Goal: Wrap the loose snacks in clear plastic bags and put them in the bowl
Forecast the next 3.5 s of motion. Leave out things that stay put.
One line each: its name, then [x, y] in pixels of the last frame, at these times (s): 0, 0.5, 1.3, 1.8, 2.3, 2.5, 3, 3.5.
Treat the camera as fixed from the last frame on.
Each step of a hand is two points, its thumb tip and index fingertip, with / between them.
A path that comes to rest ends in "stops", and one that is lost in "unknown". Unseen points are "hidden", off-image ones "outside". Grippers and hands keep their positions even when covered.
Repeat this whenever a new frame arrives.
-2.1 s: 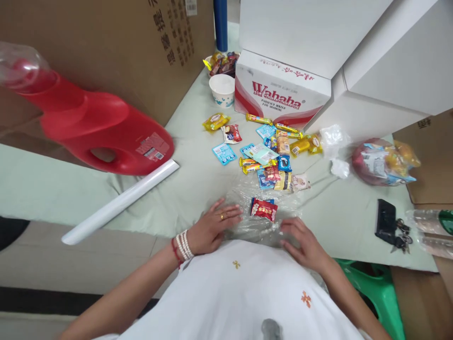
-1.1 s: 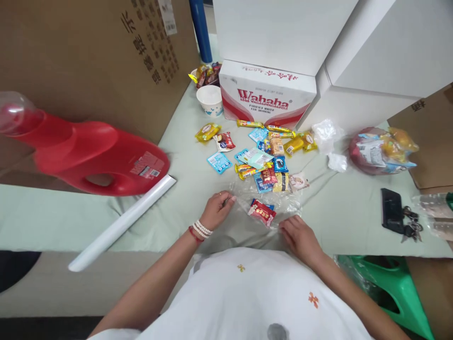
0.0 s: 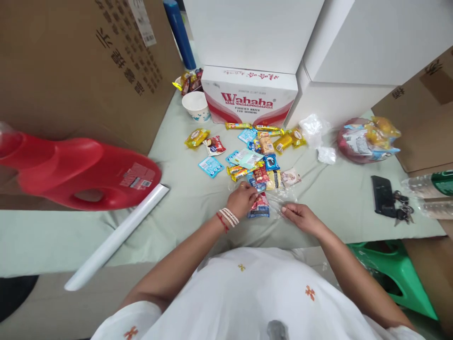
clear plastic bag: [270, 203] [271, 208] [247, 217] [245, 218] [260, 205] [263, 207] [246, 207] [263, 202]
red and blue snack packets: [260, 204] [261, 210] [252, 213] [249, 212] [256, 205] [254, 208] [246, 207] [263, 202]
left hand: [257, 194]/[257, 197] [261, 200]/[261, 189] [224, 221]/[223, 228] [233, 216]/[227, 220] [251, 211]/[259, 209] [251, 210]/[248, 192] [246, 213]/[248, 204] [252, 222]/[252, 199]
right hand: [281, 209]/[292, 219] [267, 186]/[267, 172] [263, 224]/[252, 226] [252, 216]/[258, 222] [268, 212]/[264, 207] [278, 210]/[280, 203] [249, 215]/[243, 212] [271, 207]/[264, 192]

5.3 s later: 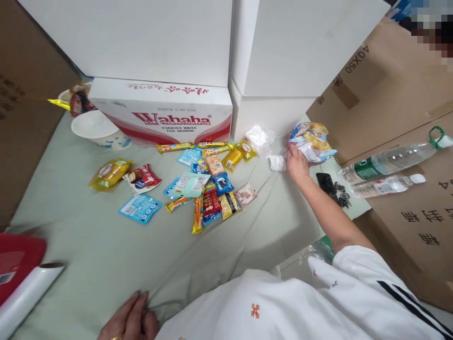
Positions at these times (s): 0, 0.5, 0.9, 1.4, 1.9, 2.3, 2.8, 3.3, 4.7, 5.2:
clear plastic bag: [277, 162] [277, 162] [275, 165] [239, 231] [220, 234] [216, 241] [233, 238] [243, 241] [206, 280] [219, 282]
right hand: [292, 158]/[286, 152] [299, 156]/[296, 154] [280, 167]/[279, 169] [249, 233]/[250, 229] [247, 211]/[250, 207] [239, 223]/[240, 218] [262, 212]/[265, 208] [262, 207]/[264, 207] [237, 234]/[240, 232] [249, 233]/[249, 234]

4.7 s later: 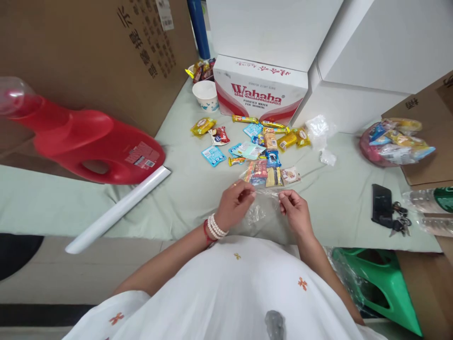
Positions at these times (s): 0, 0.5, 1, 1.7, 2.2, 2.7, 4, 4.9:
clear plastic bag: [263, 198] [275, 203] [254, 209] [274, 211] [254, 217] stops
yellow and black snack packet: [274, 177] [274, 177] [274, 177] [274, 177] [282, 174] [274, 158] [259, 214] [249, 208]
dark blue cookie packet: [273, 158] [273, 158] [273, 158] [273, 158] [273, 158] hidden [269, 204] [262, 210]
left hand: [254, 193]/[252, 195] [259, 190]/[252, 192] [212, 193]/[212, 191] [245, 225]/[253, 210] [244, 225]/[251, 210] [244, 224]/[251, 210] [238, 225]/[241, 201] [215, 233]/[234, 219]
right hand: [279, 194]/[279, 197] [290, 198]/[287, 200] [297, 204]/[297, 209] [292, 171]/[291, 175] [280, 174]/[285, 172] [269, 154]/[276, 158] [263, 211]/[266, 198] [282, 240]/[272, 226]

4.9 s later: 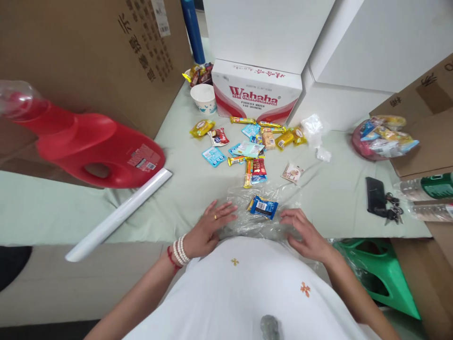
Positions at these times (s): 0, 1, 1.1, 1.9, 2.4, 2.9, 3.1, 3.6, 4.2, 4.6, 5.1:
clear plastic bag: [259, 217] [269, 195] [272, 197] [270, 203] [265, 200] [268, 201] [267, 201] [257, 202] [267, 199] [273, 202] [270, 197]
dark blue cookie packet: [264, 208] [264, 208] [268, 207] [270, 212] [261, 205] [261, 205] [260, 206] [259, 207] [265, 202] [268, 205] [264, 198]
left hand: [220, 232]/[238, 216] [238, 193]/[245, 189] [257, 206]/[265, 203] [262, 208]/[268, 205] [252, 201]/[251, 201] [262, 201]/[269, 186] [252, 195]/[258, 198] [241, 207]/[240, 196] [262, 206]/[269, 206] [267, 207]/[263, 186] [261, 203]/[264, 198]
right hand: [286, 233]/[276, 220] [281, 187]/[279, 179] [271, 189]/[269, 177] [278, 198]/[271, 195] [266, 219]/[255, 214] [265, 220]/[255, 217] [267, 218]/[257, 218] [269, 217]/[255, 213] [272, 218]/[259, 213] [277, 207]/[280, 196] [270, 208]/[262, 204]

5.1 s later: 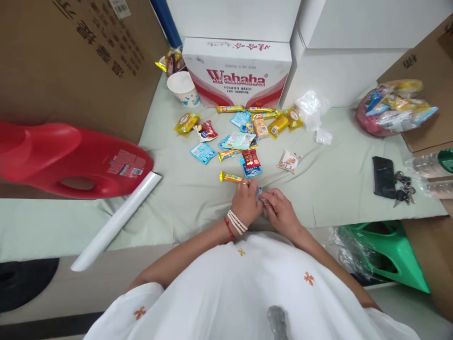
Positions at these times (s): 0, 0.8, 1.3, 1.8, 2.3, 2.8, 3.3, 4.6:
clear plastic bag: [260, 195] [268, 196] [339, 139] [397, 92] [404, 92] stops
clear plastic bag: [323, 136] [323, 136] [323, 136] [323, 136] [323, 137] [266, 184] [260, 190] [268, 184]
yellow and black snack packet: hidden [269, 196] [340, 138] [397, 91] [404, 92] stops
right hand: [265, 203]/[256, 200] [276, 199]/[269, 186] unknown

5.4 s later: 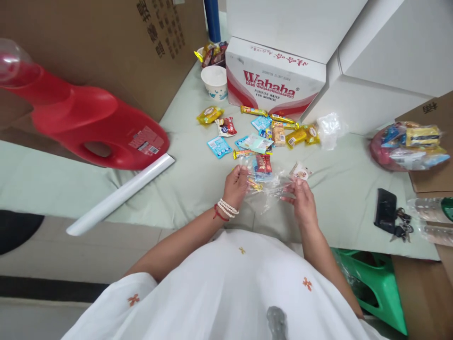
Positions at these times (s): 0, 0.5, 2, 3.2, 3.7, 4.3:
clear plastic bag: [269, 187] [256, 192] [255, 200] stops
pale green snack packet: [258, 144] [258, 144] [252, 140] [273, 147] stops
left hand: [249, 164]/[248, 176] [227, 171]/[218, 169] [241, 218]/[245, 195] [241, 216]/[245, 195] stops
right hand: [290, 181]/[287, 180] [280, 190]/[285, 192] [262, 148]/[252, 139] [262, 118]/[263, 117] [242, 148]/[251, 135] [215, 146]/[221, 141]

